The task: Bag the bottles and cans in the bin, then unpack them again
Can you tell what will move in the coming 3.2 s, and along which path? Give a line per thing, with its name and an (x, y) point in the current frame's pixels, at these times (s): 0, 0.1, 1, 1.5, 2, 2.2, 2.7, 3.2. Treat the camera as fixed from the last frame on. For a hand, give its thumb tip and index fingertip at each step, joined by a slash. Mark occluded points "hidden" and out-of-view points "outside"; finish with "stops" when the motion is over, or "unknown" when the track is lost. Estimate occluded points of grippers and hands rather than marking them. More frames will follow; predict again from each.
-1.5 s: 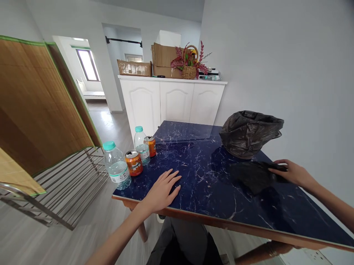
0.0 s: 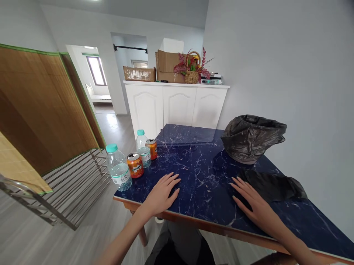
small bin lined with black bag: (252, 139) (252, 139) (252, 139) (252, 139) (242, 140) (234, 144) (211, 161) (211, 156)
left hand: (179, 191)/(183, 181) (179, 190)/(182, 181) (179, 190)/(183, 180) (178, 190)/(182, 180) (177, 190)/(181, 180) (178, 190)/(182, 181) (178, 190)/(181, 180) (136, 170)/(136, 163)
right hand: (235, 200)/(229, 184) (231, 201)/(226, 185) (229, 200)/(226, 187) (255, 148)/(257, 134) (250, 129)/(252, 127) (245, 134)/(247, 132) (230, 160)/(228, 153) (244, 192)/(240, 192)

